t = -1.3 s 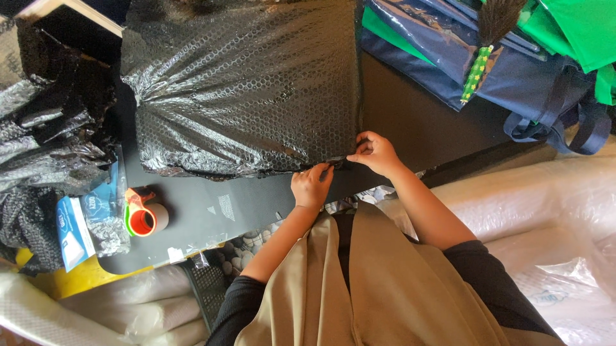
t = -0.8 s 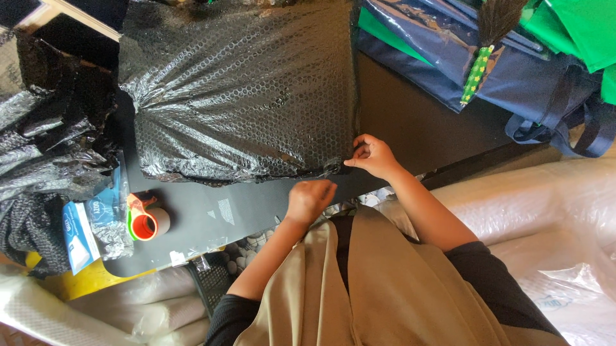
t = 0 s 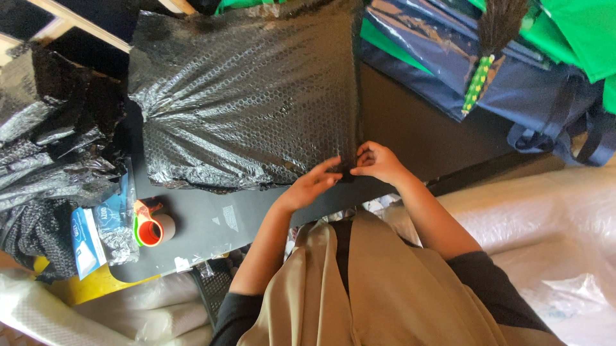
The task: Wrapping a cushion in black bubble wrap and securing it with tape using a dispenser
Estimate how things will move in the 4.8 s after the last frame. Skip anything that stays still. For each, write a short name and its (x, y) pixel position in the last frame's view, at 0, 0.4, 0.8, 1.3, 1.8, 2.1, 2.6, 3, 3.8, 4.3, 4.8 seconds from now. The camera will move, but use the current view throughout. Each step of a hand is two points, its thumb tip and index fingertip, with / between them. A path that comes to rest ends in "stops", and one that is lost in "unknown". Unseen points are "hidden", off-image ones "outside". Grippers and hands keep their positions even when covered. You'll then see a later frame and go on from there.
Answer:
cushion wrapped in black bubble wrap: (250, 98) (250, 98) (256, 105) (231, 118) (226, 125) (244, 130) (259, 127) (256, 130) (247, 136) (264, 134) (244, 145)
left hand: (331, 179)/(337, 160) (266, 212)/(267, 205) (289, 191)/(263, 191) (232, 193)/(214, 192) (252, 222)/(214, 218) (204, 216)/(164, 192) (234, 223)/(192, 222) (209, 223)/(193, 204) (239, 237)/(203, 215) (254, 207)/(261, 201) (205, 216)/(208, 200)
right hand: (353, 171)/(359, 154) (343, 100)/(346, 72) (324, 115)/(323, 81) (295, 194)/(294, 163) (318, 124)/(336, 122) (298, 210)/(316, 213) (308, 157)/(313, 141) (347, 67)/(364, 47) (354, 155)/(370, 140) (328, 231)/(313, 210) (289, 214)/(287, 209)

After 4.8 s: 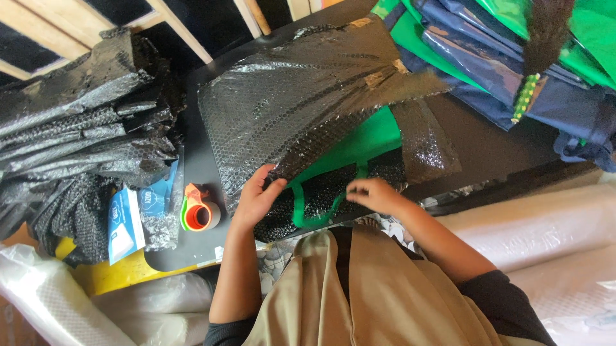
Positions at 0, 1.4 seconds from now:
left hand: (279, 184)/(281, 170) (307, 190)/(323, 171)
right hand: (350, 196)/(346, 192) (337, 146)/(346, 113)

